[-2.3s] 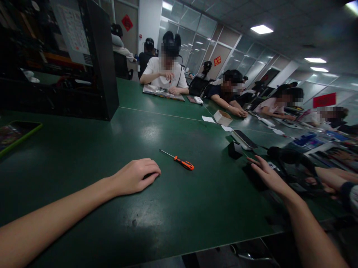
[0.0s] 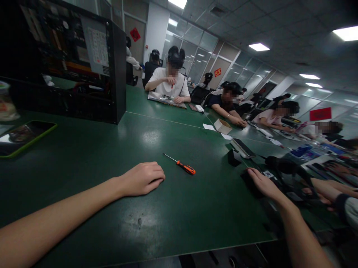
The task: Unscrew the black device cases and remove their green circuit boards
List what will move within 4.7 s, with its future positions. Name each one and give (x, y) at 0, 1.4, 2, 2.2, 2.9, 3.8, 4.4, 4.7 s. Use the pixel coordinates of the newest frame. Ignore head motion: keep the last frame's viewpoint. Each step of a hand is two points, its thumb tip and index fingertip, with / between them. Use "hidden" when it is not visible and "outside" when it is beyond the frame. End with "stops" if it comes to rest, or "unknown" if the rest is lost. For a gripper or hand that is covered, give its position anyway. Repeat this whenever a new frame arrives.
orange and black screwdriver: (183, 165) (183, 165) (183, 165) (183, 165) (182, 163) (178, 156) (188, 155) (188, 151)
black device case with green circuit board: (234, 158) (229, 149) (208, 147) (186, 144) (160, 170) (157, 166) stops
flat black case lid: (236, 156) (229, 147) (208, 145) (187, 141) (161, 168) (158, 163) stops
left hand: (162, 181)/(164, 183) (161, 181)/(164, 184) (161, 181)/(165, 183) (161, 175)/(168, 165) (156, 156)/(157, 151) (162, 172)/(160, 149) (165, 174)/(162, 151) (165, 176)/(162, 152)
right hand: (247, 169)/(245, 170) (220, 149)/(223, 148) (209, 149)/(207, 141) (191, 153)/(186, 141) (181, 166)/(179, 160) (178, 158)/(178, 155) (193, 145)/(191, 146) (193, 146)/(192, 146)

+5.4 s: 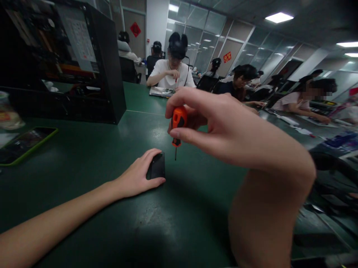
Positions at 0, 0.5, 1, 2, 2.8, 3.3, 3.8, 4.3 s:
orange and black screwdriver: (178, 130) (166, 155) (171, 152) (167, 149) stops
left hand: (164, 179)/(162, 152) (165, 182)/(168, 161) (163, 182)/(168, 170) (163, 182)/(169, 172) (159, 175)/(161, 152) (159, 178)/(161, 153) stops
right hand: (169, 138)/(162, 133) (162, 158)/(160, 163) (173, 153)/(166, 157) (166, 153)/(162, 154) (164, 153)/(157, 153) (163, 152)/(159, 153) (169, 152)/(159, 151) (165, 154)/(156, 151)

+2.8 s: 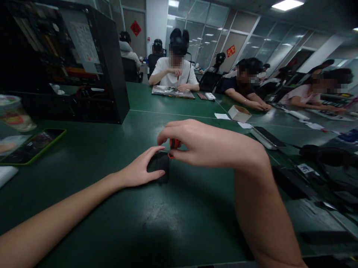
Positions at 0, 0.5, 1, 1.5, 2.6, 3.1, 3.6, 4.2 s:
orange and black screwdriver: (173, 147) (172, 147) (173, 148) (172, 147) (166, 141) (164, 143) (165, 140) (164, 144)
right hand: (169, 151)/(162, 151) (168, 149)/(164, 151) (174, 149)/(164, 149) (170, 151)/(162, 148) (168, 140)/(161, 143) (165, 144)/(153, 142) (161, 143)/(156, 143) (166, 145)/(153, 145)

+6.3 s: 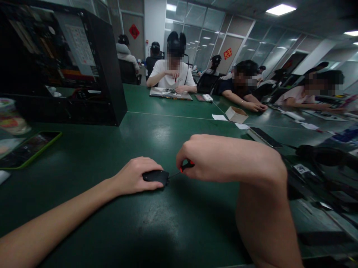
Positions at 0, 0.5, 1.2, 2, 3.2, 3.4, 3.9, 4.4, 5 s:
orange and black screwdriver: (185, 167) (180, 164) (187, 171) (193, 177) (184, 177) (185, 175) (184, 176) (181, 177) (184, 178)
black device case with green circuit board: (157, 179) (156, 179) (155, 179) (155, 179) (158, 173) (159, 171) (159, 166) (159, 166) (160, 169)
flat black case lid: (157, 176) (156, 177) (155, 178) (155, 176) (158, 171) (159, 168) (159, 162) (159, 163) (161, 165)
left hand: (162, 186)/(163, 174) (163, 186)/(165, 172) (164, 188)/(165, 172) (164, 187)/(166, 172) (164, 180)/(166, 165) (162, 175)/(166, 162) (162, 170)/(162, 158) (162, 172)/(163, 158) (163, 174)/(165, 159)
right hand: (189, 170)/(185, 176) (178, 167)/(178, 166) (171, 154)/(176, 160) (191, 167)/(197, 180) (178, 177)/(179, 180) (179, 174)/(180, 177) (178, 175)/(179, 178) (174, 177)/(176, 180) (176, 182)/(178, 180)

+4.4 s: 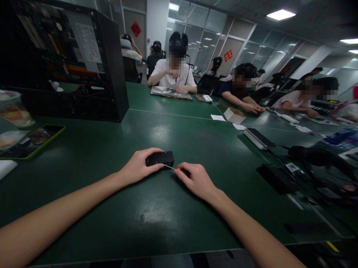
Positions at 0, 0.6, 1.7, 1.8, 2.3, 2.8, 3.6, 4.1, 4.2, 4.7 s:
orange and black screwdriver: (181, 170) (183, 171) (183, 174) (182, 174) (177, 176) (180, 173) (180, 173) (183, 169) (184, 166) (180, 163)
flat black case lid: (161, 157) (162, 159) (164, 163) (164, 163) (163, 163) (165, 162) (164, 162) (158, 151) (153, 148) (153, 152)
left hand: (163, 165)/(164, 153) (164, 168)/(166, 154) (165, 173)/(170, 157) (166, 174)/(170, 157) (166, 172)/(171, 158) (166, 171)/(167, 157) (166, 170)/(167, 157) (160, 154)/(162, 152) (154, 145)/(156, 156) (153, 147)/(151, 150)
right hand: (174, 170)/(176, 173) (176, 174)/(178, 173) (175, 178)/(180, 175) (173, 178)/(181, 175) (169, 178)/(176, 177) (173, 175)/(177, 175) (176, 173)/(180, 175) (179, 169)/(181, 171) (181, 165)/(182, 167) (182, 164)/(182, 163)

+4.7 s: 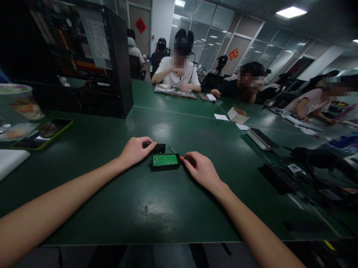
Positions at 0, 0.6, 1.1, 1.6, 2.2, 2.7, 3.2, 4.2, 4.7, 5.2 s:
orange and black screwdriver: (183, 159) (140, 181) stops
black device case with green circuit board: (166, 162) (164, 163) (221, 133) (253, 149) (254, 144) stops
flat black case lid: (157, 148) (154, 147) (154, 146) (153, 152) (152, 149) (150, 143) (165, 154) (196, 143) (190, 148) (185, 149)
left hand: (157, 143)/(155, 147) (154, 141)/(153, 144) (153, 140)/(153, 141) (154, 144)/(155, 144) (150, 148)/(143, 152) (147, 139)/(141, 146) (161, 150)/(156, 159) (164, 162)/(160, 169) stops
right hand: (185, 161)/(184, 159) (165, 174)/(165, 160) (219, 136)/(225, 132) (245, 148)/(262, 154) (200, 146)/(198, 143) (198, 147)/(196, 144) (170, 160)/(169, 156) (199, 139)/(201, 139) (194, 151)/(195, 151) (186, 156)/(185, 150)

